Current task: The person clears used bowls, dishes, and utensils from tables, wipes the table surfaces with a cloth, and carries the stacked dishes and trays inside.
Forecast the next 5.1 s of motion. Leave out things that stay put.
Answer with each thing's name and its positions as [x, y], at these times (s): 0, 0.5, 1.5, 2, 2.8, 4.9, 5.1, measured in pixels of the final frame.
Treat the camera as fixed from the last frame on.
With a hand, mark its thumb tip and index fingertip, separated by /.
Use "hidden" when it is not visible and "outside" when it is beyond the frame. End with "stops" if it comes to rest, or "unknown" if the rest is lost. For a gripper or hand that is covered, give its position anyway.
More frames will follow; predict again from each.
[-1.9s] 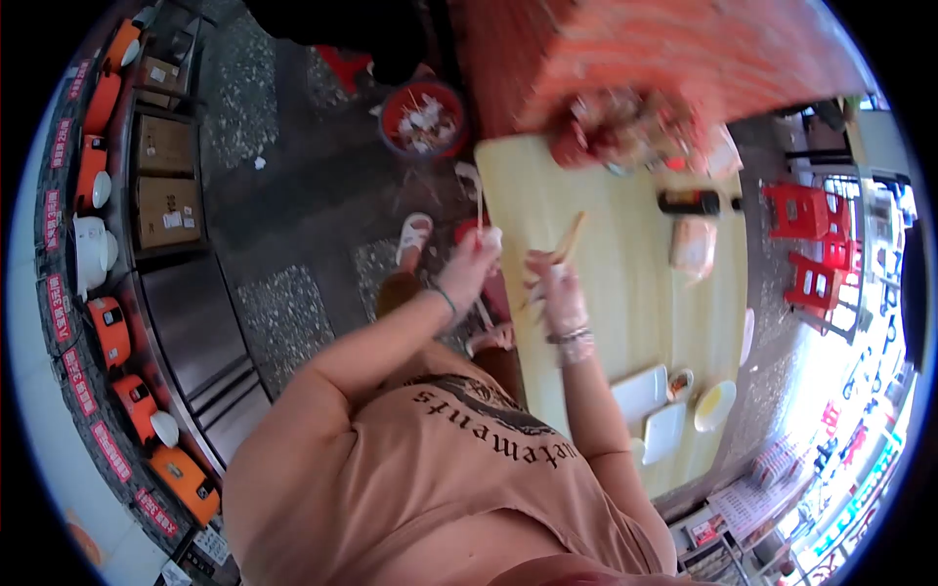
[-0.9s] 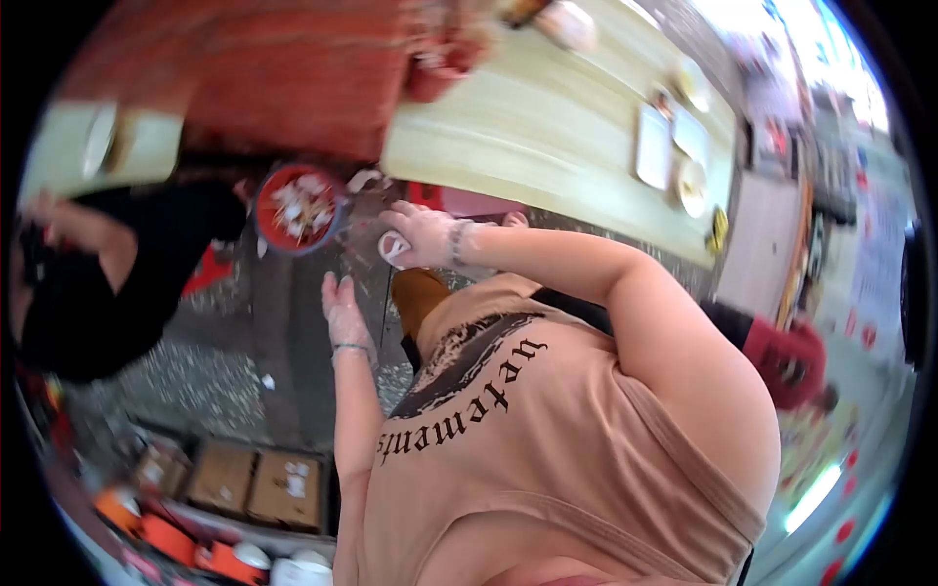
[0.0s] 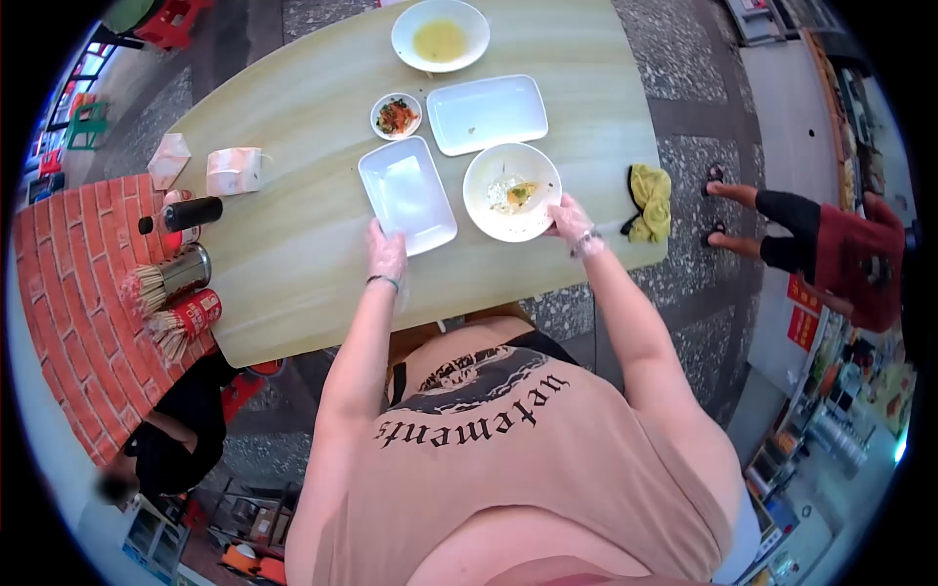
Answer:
white bowl with food residue: [511, 192] [493, 114] stops
left hand: [397, 232]/[380, 220] [387, 235]/[382, 228] [385, 260]/[373, 255] [394, 290]/[384, 288] [393, 296]/[381, 295] [303, 428]/[300, 422] [290, 402]/[286, 393]
right hand: [545, 206]/[541, 195] [529, 121]/[535, 114] [487, 24]/[490, 26] [473, 16]/[474, 14] [467, 19]/[466, 18] [254, 411]/[249, 404] [323, 351]/[320, 340]

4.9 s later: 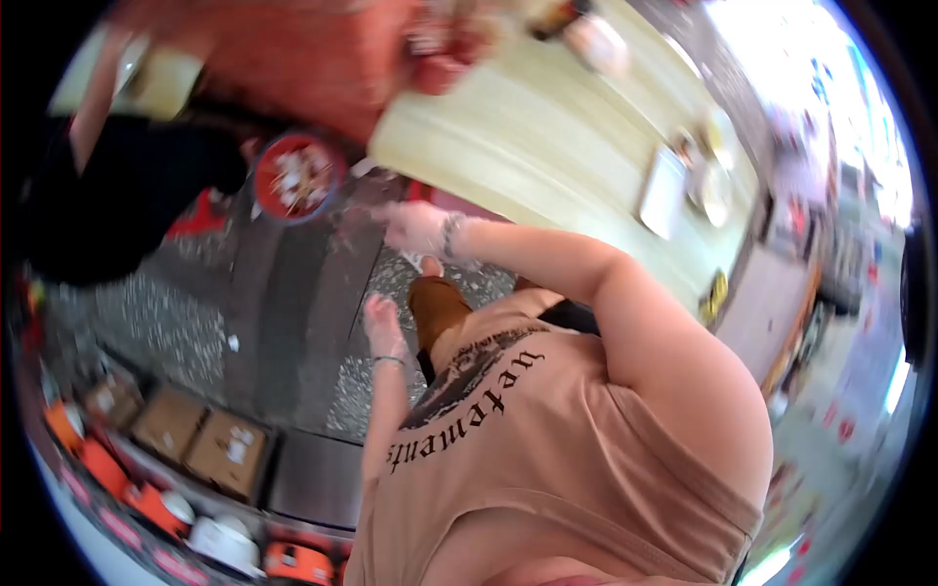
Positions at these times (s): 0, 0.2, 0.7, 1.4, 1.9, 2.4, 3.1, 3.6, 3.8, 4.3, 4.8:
white rectangular tray: [664, 192] [664, 192] [674, 197] [724, 183] [738, 191] [738, 191] [713, 185] [658, 175] [668, 210] [655, 218] [655, 218]
white rectangular tray: [702, 184] [702, 184] [702, 184] [702, 184] hidden hidden hidden [644, 165] [637, 153] [665, 225] [665, 225]
white bowl with food residue: [712, 192] [712, 192] [712, 192] [736, 208] [721, 200] [717, 209] hidden hidden hidden hidden hidden
white bowl with yellow broth: [718, 136] [718, 136] [718, 136] [718, 136] [721, 139] [740, 175] [712, 207] [666, 214] [654, 202] stops
yellow cloth with black trim: [714, 296] [714, 296] [714, 296] [714, 296] [714, 296] [714, 296] [714, 296] [714, 296] [714, 296] [717, 291] [694, 235]
left hand: [389, 304]/[378, 295] [449, 260]/[438, 246] [655, 197]/[645, 184] [711, 212]/[706, 212] [717, 143]/[712, 140] [738, 166]/[736, 164] [708, 196]/[701, 185] [658, 192]/[651, 183] [644, 166]/[639, 163] [686, 145]/[674, 136] [686, 149]/[680, 147]
right hand: [397, 234]/[383, 221] [586, 239]/[576, 226] [734, 220]/[728, 218] [742, 228]/[737, 224] [732, 212]/[726, 214] [748, 219]/[736, 214] [732, 218]/[720, 213] [683, 234]/[676, 225] [673, 229]/[672, 215] [726, 284]/[733, 289] [690, 232]/[703, 215]

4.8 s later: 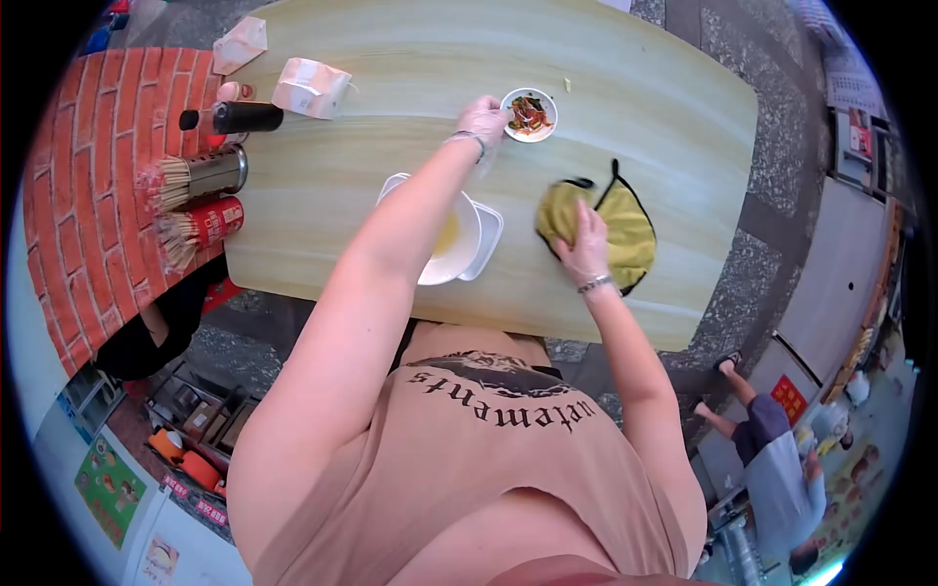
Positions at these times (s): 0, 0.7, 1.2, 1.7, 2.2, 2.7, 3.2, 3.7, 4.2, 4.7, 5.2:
white bowl with yellow broth: [446, 234] [446, 234] [446, 234] [446, 234] [446, 234] [446, 234] [446, 234] [446, 234] [446, 234] [446, 234] [421, 230]
small dish of red pickles: [529, 114] [390, 86] [392, 133] [491, 146] [574, 181] [592, 251] [511, 331] [405, 421] [381, 396] [414, 261] [415, 248]
yellow cloth with black trim: [598, 231] [523, 137] [585, 64] [667, 161] [645, 181] [715, 182] [556, 226] [403, 307] [507, 302] [577, 232] [416, 108]
left hand: [511, 114]/[505, 114] [361, 94]/[362, 92] [361, 140]/[361, 135] [449, 148]/[449, 140] [535, 174]/[535, 168] [559, 248]/[557, 243] [486, 335]/[484, 331] [395, 419]/[394, 415] [371, 397]/[369, 390] [396, 264]/[390, 267] [451, 286]/[445, 279]
right hand: [562, 239]/[581, 204] [488, 153]/[462, 136] [576, 23]/[580, 4] [691, 144]/[705, 136] [639, 195]/[645, 173] [714, 198]/[734, 182] [576, 271]/[569, 246] [415, 337]/[406, 323] [512, 322]/[508, 301] [584, 237]/[585, 216] [432, 142]/[417, 123]

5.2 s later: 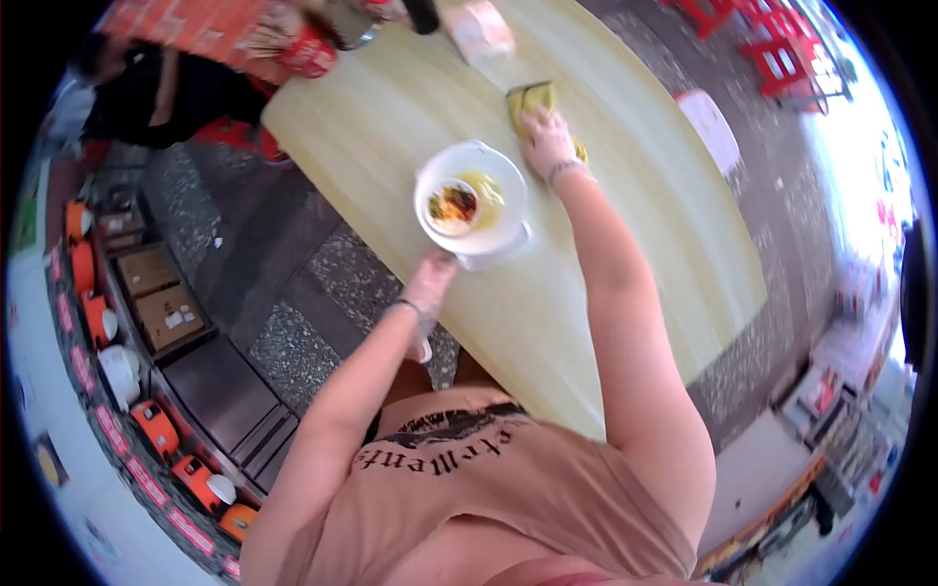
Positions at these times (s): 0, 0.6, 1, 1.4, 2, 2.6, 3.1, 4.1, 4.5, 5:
white rectangular tray: [492, 251] [469, 247] [465, 248] [465, 248] [465, 248] [465, 248] [495, 272] [582, 323] stops
white bowl with yellow broth: [471, 198] [460, 197] [459, 198] [459, 198] [459, 198] [459, 198] [466, 231] [546, 334] stops
small dish of red pickles: [453, 207] [438, 199] [439, 200] [439, 200] [439, 200] [439, 200] [450, 242] [545, 346] stops
yellow cloth with black trim: [538, 114] [567, 283] [360, 226] [291, 116] [537, 355] [577, 395] [530, 313] [625, 529] [673, 528] [714, 499]
left hand: [452, 262]/[447, 254] [431, 231]/[432, 231] [307, 287]/[316, 272] [255, 324]/[259, 317] [345, 285]/[350, 274] [418, 128]/[416, 119] [447, 194]/[448, 197] [528, 410]/[525, 403] [627, 469]/[646, 456] [778, 420]/[789, 409]
right hand: [532, 145]/[534, 123] [545, 305]/[552, 281] [356, 253]/[354, 224] [288, 143]/[288, 121] [518, 380]/[530, 364] [573, 401]/[592, 392] [518, 332]/[529, 312] [622, 535]/[634, 529] [671, 533]/[681, 527] [718, 498]/[712, 500]

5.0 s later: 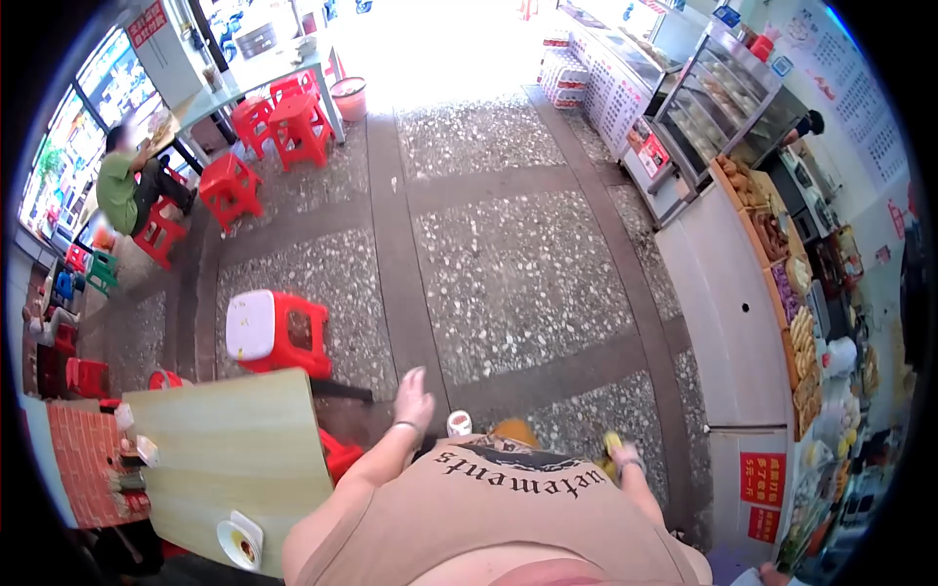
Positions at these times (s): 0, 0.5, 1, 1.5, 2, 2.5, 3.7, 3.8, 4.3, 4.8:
yellow cloth with black trim: [611, 453] [631, 257] [561, 109] [567, 87] [521, 12] outside outside outside outside outside
left hand: [425, 397]/[421, 373] [464, 220]/[451, 219] [461, 136]/[456, 139] [476, 51]/[475, 55] [479, 12]/[477, 14] outside outside outside outside outside
right hand: [609, 450]/[615, 453] [627, 216]/[632, 227] [567, 86]/[570, 91] [567, 65]/[571, 72] outside/[524, 0] outside outside outside outside outside

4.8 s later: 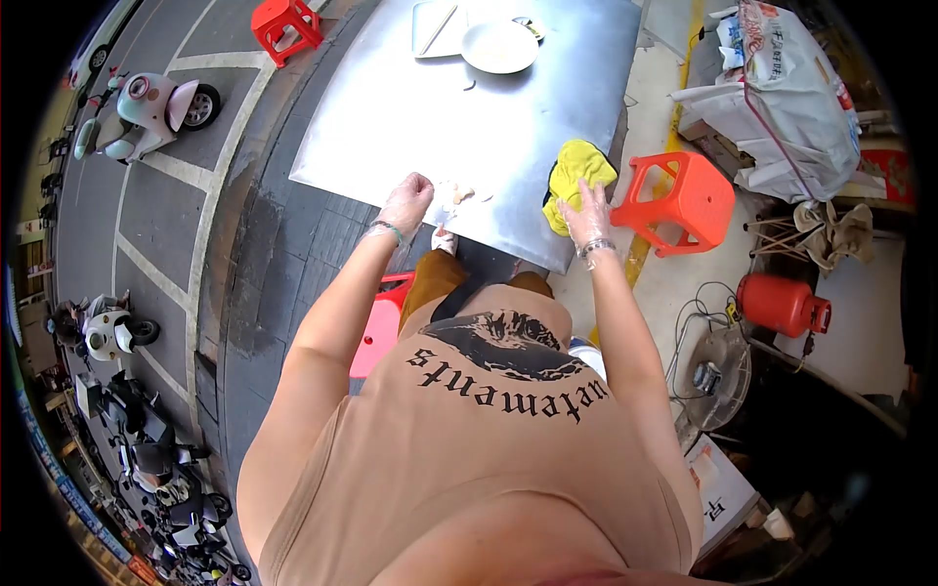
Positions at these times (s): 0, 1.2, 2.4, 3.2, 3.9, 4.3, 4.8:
pair of wooden chopsticks: [440, 29] [398, 103] [633, 212] hidden hidden hidden hidden
small dish with green vegetable scraps: [528, 28] [544, 34] [521, 164] [521, 164] [521, 164] [516, 112] [471, 100]
white bowl with yellow broth: [498, 47] [498, 47] [498, 47] [498, 47] [499, 48] [442, 103] [446, 118]
left hand: [431, 192]/[429, 193] [384, 159]/[387, 161] [551, 230]/[548, 236] [495, 219]/[488, 213] [478, 65]/[475, 64] [414, 113]/[411, 106] [415, 133]/[414, 121]
right hand: [560, 205]/[583, 179] [550, 49]/[558, 58] [567, 217]/[557, 223] [614, 376]/[612, 383] [523, 179]/[517, 185] [518, 125]/[521, 130] [493, 106]/[496, 102]

